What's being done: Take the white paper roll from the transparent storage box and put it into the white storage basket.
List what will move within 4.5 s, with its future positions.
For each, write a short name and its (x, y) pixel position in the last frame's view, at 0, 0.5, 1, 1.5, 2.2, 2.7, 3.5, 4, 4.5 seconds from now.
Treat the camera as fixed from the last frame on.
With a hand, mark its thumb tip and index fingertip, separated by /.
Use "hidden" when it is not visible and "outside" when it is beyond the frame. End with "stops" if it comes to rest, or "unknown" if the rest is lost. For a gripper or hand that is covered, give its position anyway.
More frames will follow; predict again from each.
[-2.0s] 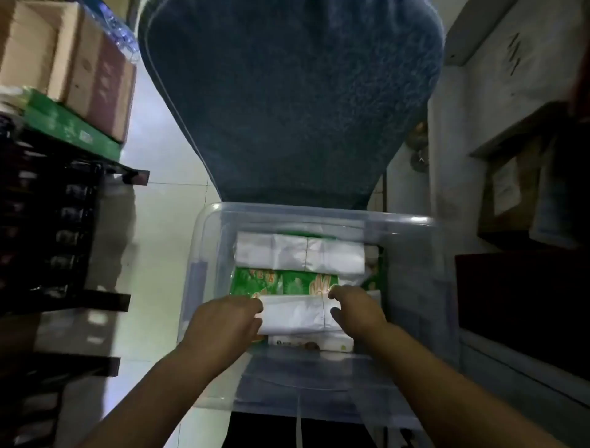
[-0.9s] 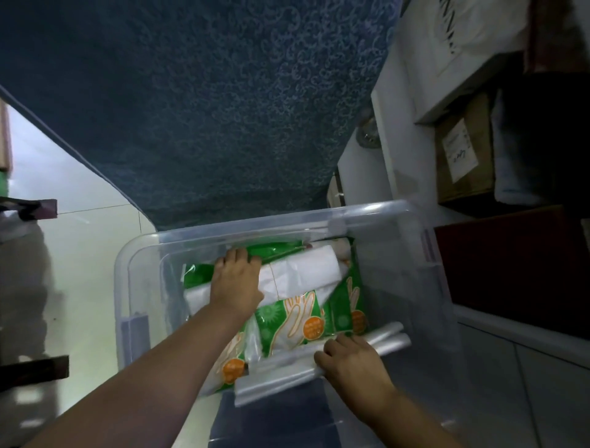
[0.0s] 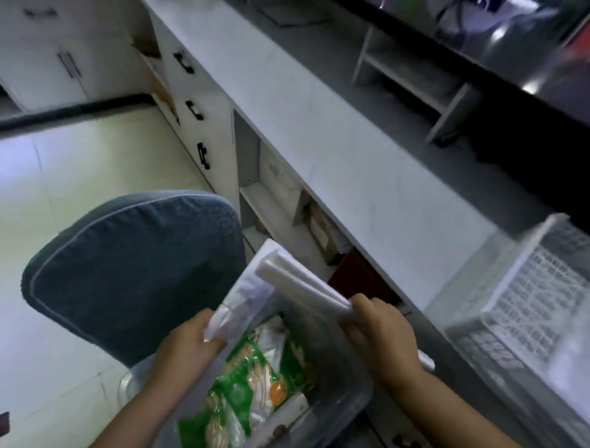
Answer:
white rubber-banded bag roll: (336, 307) outside outside outside (586, 268) (587, 322) (587, 311) (567, 315) (567, 315)
white rubber-banded bag roll: (232, 319) (532, 258) (578, 297) (554, 286) (542, 287) stops
loose stack of white plastic bags: hidden hidden outside outside outside outside outside (588, 361) outside
left hand: (226, 338)/(219, 337) (514, 283)/(507, 271) (575, 293)/(574, 277) (552, 329)/(579, 304) outside outside outside outside (483, 321)/(461, 315)
right hand: (341, 324)/(352, 324) outside outside outside outside outside outside outside (538, 288)/(521, 281)

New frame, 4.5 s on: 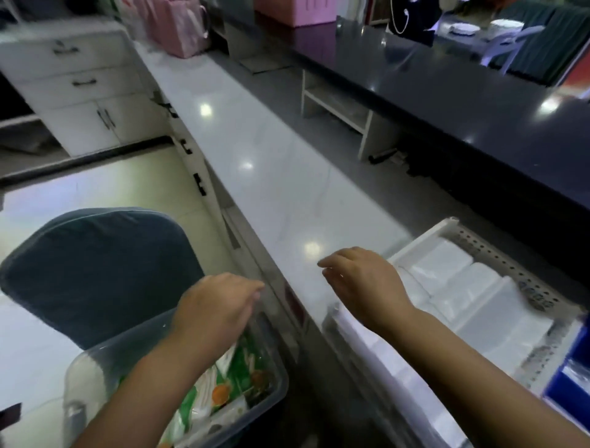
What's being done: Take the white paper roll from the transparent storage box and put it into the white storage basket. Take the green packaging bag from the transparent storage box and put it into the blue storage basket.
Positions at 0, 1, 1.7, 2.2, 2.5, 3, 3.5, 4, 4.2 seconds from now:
green disposable glove packet: (207, 386) (207, 386) (179, 378) (136, 387) (136, 387) (145, 351) (191, 300) (262, 304) (330, 305)
green disposable glove packet: hidden (208, 352) (208, 352) (219, 370) (219, 371) (196, 330) (165, 336) (264, 372) (350, 419)
left hand: (255, 296)/(258, 295) (70, 412)/(80, 410) (120, 391)/(119, 375) (95, 386)/(88, 385) (97, 385)/(93, 379) (89, 361)/(86, 361) (124, 308)/(133, 305) (211, 337)/(231, 332) (300, 403)/(307, 369)
right hand: (325, 271)/(319, 267) (180, 385)/(183, 381) (161, 367)/(158, 366) (228, 371)/(238, 364) (224, 375)/(229, 375) (210, 327)/(202, 327) (199, 258)/(183, 266) (330, 285)/(316, 293) (453, 330)/(439, 333)

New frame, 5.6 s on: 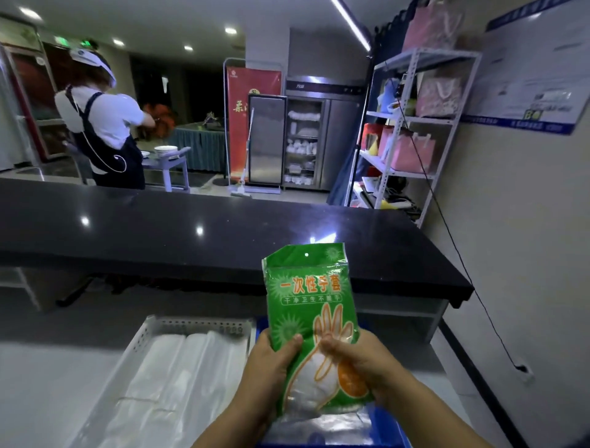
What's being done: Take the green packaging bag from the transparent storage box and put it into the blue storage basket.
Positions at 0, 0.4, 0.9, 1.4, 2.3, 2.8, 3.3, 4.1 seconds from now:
green disposable glove packet: (313, 325) (371, 321) (392, 321) (353, 297) (299, 341) (308, 332) stops
thin stack of clear plastic gloves: (309, 362) (309, 362) (323, 363) (322, 364) (325, 394) (315, 370) (310, 350) (314, 358)
left hand: (300, 340)/(294, 332) (289, 346)/(292, 331) (306, 367)/(302, 352) (304, 363)/(309, 357) (294, 403)/(289, 400) (299, 365)/(299, 358) (284, 346)/(287, 346) (282, 339)/(285, 334)
right hand: (319, 347)/(319, 340) (372, 341)/(384, 325) (397, 339)/(410, 329) (371, 316)/(384, 303) (318, 340)/(313, 319) (315, 378)/(301, 348) (333, 351)/(317, 326) (339, 343)/(340, 338)

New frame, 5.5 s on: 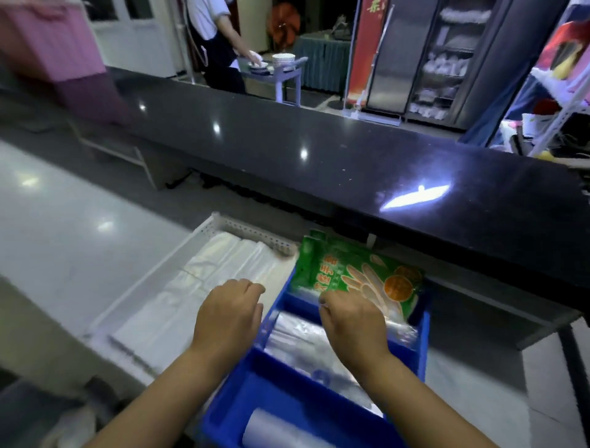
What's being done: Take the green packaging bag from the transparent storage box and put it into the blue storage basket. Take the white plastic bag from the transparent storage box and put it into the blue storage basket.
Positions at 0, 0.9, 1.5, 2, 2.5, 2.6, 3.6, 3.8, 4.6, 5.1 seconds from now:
left hand: (251, 313)/(257, 301) outside outside outside outside outside outside outside outside outside
right hand: (331, 314)/(330, 315) outside outside outside outside outside outside outside outside outside

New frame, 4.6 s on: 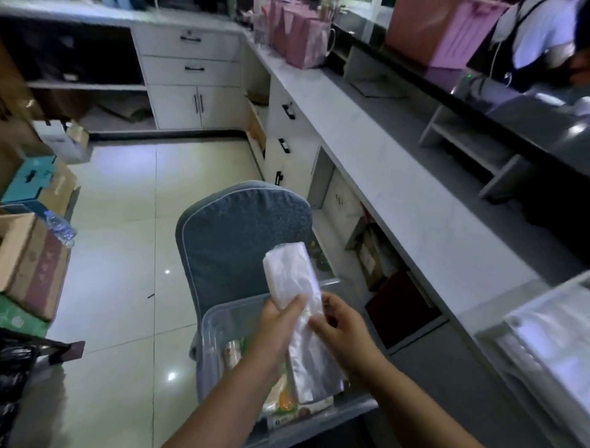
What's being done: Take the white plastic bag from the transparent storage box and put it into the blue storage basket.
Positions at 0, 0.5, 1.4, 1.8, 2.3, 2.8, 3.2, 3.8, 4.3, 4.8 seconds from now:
folded white plastic bag bundle: (297, 319) (405, 341) outside outside outside outside outside outside outside outside
folded translucent plastic bag bundle: (304, 325) (407, 350) outside outside outside outside outside outside outside outside
left hand: (302, 296)/(300, 295) (409, 313)/(404, 309) outside outside outside outside outside outside outside outside
right hand: (308, 319)/(301, 302) (399, 381)/(404, 355) outside outside outside outside outside outside outside outside

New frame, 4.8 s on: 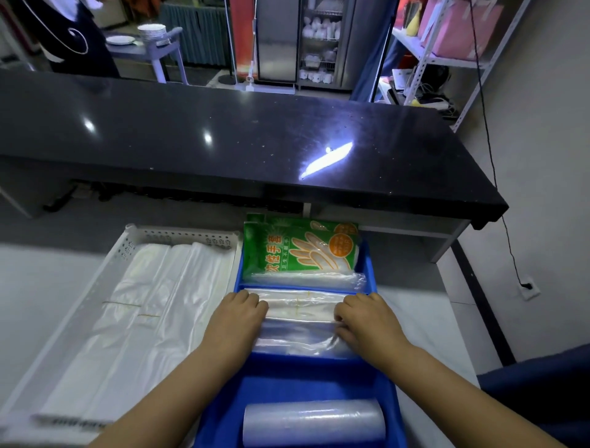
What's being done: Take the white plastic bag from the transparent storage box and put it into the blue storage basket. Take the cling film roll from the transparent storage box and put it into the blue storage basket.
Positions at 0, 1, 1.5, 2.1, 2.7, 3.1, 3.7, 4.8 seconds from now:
folded white plastic bag bundle: (300, 308) (261, 380) hidden hidden hidden hidden hidden hidden
folded translucent plastic bag bundle: (300, 314) (261, 393) hidden hidden hidden hidden hidden hidden
stack of clear plastic bags: (300, 339) (259, 411) hidden hidden hidden hidden hidden hidden
left hand: (235, 352)/(250, 336) outside unknown
right hand: (336, 322)/(337, 317) outside outside outside outside outside outside outside

